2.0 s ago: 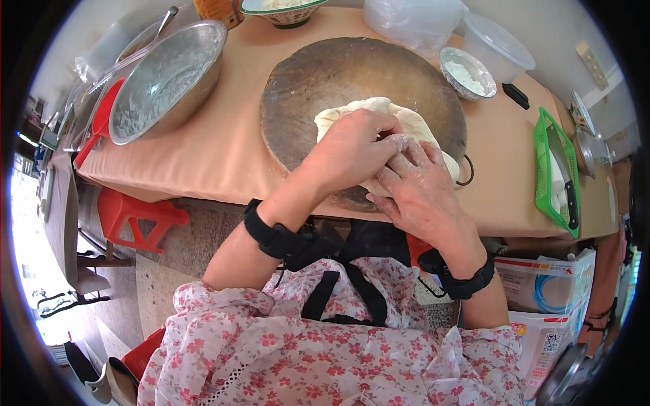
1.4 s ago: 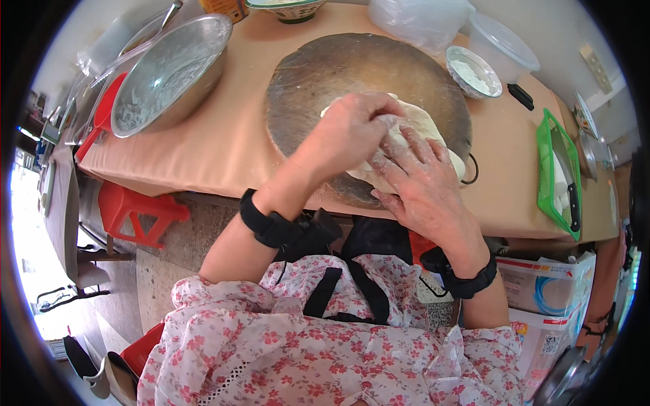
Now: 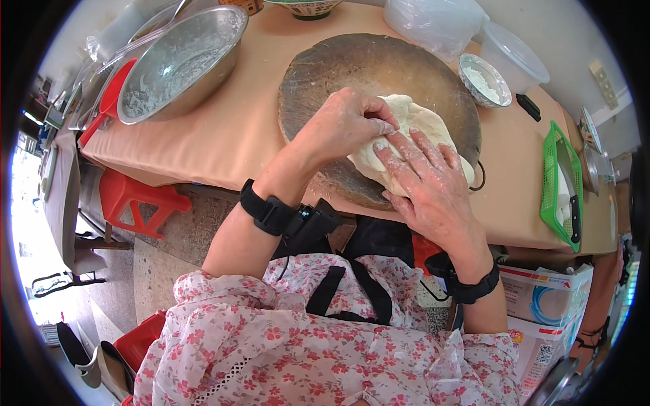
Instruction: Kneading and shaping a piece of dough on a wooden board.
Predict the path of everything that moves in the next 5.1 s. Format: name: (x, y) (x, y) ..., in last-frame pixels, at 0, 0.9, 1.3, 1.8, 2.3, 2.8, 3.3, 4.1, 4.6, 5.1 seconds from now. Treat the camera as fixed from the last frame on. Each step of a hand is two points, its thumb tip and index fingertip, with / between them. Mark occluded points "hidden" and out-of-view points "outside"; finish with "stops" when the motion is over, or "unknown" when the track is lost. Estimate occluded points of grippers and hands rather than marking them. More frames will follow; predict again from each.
pale piece of dough: (408, 142) (407, 142) (406, 143) (406, 142) (401, 141) (407, 137) (410, 132) (400, 154) (400, 148) (402, 140)
left hand: (389, 130)/(388, 127) (379, 125)/(380, 122) (383, 140)/(380, 138) (383, 133)/(382, 129) (401, 148)/(398, 137) (409, 113)/(400, 108) (401, 109)/(390, 101) (390, 174)/(399, 155) (393, 166)/(400, 145) (393, 164)/(405, 144)
right hand: (393, 194)/(382, 150) (394, 190)/(381, 147) (391, 193)/(389, 142) (393, 191)/(389, 138) (424, 165)/(423, 149) (422, 110)/(423, 112) (419, 102)/(424, 103) (423, 152)/(434, 136) (429, 138)/(435, 131) (436, 133)/(440, 125)

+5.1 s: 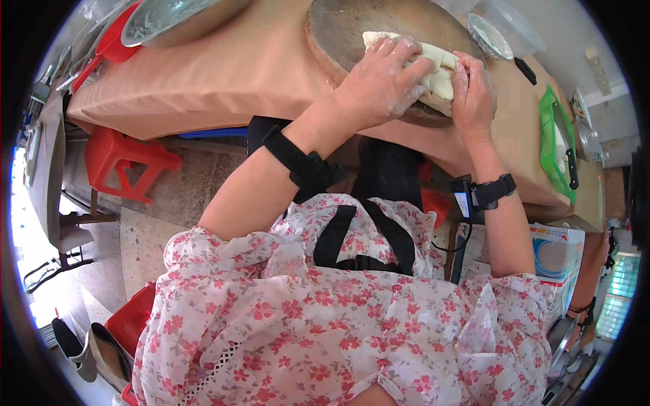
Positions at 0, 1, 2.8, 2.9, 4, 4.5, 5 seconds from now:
pale piece of dough: (425, 67) (421, 68) (435, 61) (435, 62) (428, 70) (425, 76) (437, 28)
left hand: (418, 86)/(431, 66) (406, 97)/(426, 67) (447, 53)/(428, 38) (447, 54)/(429, 39) (406, 95)/(419, 57) (405, 62)/(393, 29) (421, 1)/outside
right hand: (454, 67)/(457, 61) (449, 67)/(450, 61) (458, 36)/(451, 45) (458, 37)/(451, 46) (472, 100)/(473, 80) (459, 107)/(470, 84) (473, 67)/(487, 45)

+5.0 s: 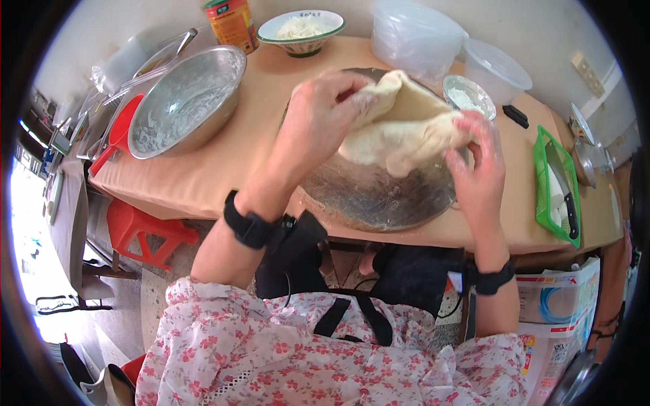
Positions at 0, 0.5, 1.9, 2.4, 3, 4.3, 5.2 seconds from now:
pale piece of dough: (398, 125) (395, 115) (401, 141) (428, 127) (386, 154) (387, 141) (389, 154)
left hand: (375, 102)/(371, 88) (380, 96)/(363, 67) (366, 151)/(385, 113) (393, 114)/(424, 101) (360, 163)/(369, 123) (384, 121)/(381, 109) (373, 154)/(384, 124)
right hand: (443, 155)/(455, 127) (456, 124)/(457, 107) (418, 169)/(431, 119) (447, 152)/(460, 116) (419, 175)/(423, 134) (407, 119)/(407, 121) (412, 154)/(415, 136)

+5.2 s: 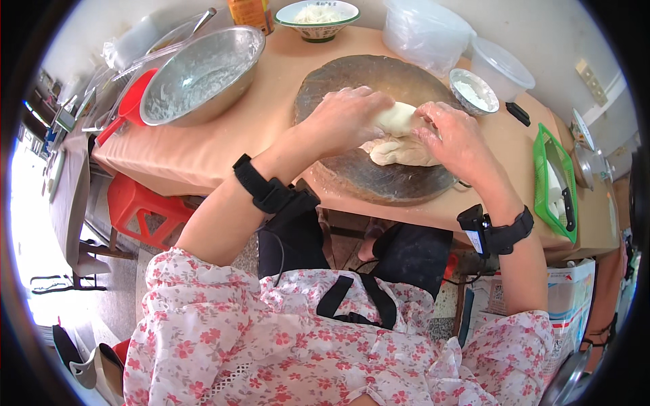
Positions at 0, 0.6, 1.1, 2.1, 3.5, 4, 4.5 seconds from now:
left hand: (381, 131)/(393, 104) (390, 116)/(385, 95) stops
right hand: (418, 132)/(421, 116) (422, 181)/(420, 173) (416, 162)/(418, 161) (418, 178)/(420, 174) (433, 128)/(428, 122) (421, 130)/(419, 129) (418, 128)/(417, 126)

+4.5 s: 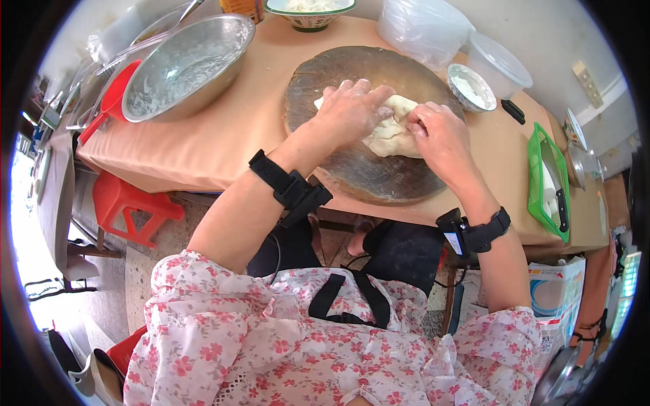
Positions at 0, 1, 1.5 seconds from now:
right hand: (415, 125)/(414, 123) (439, 124)/(436, 119) (438, 124)/(435, 116)

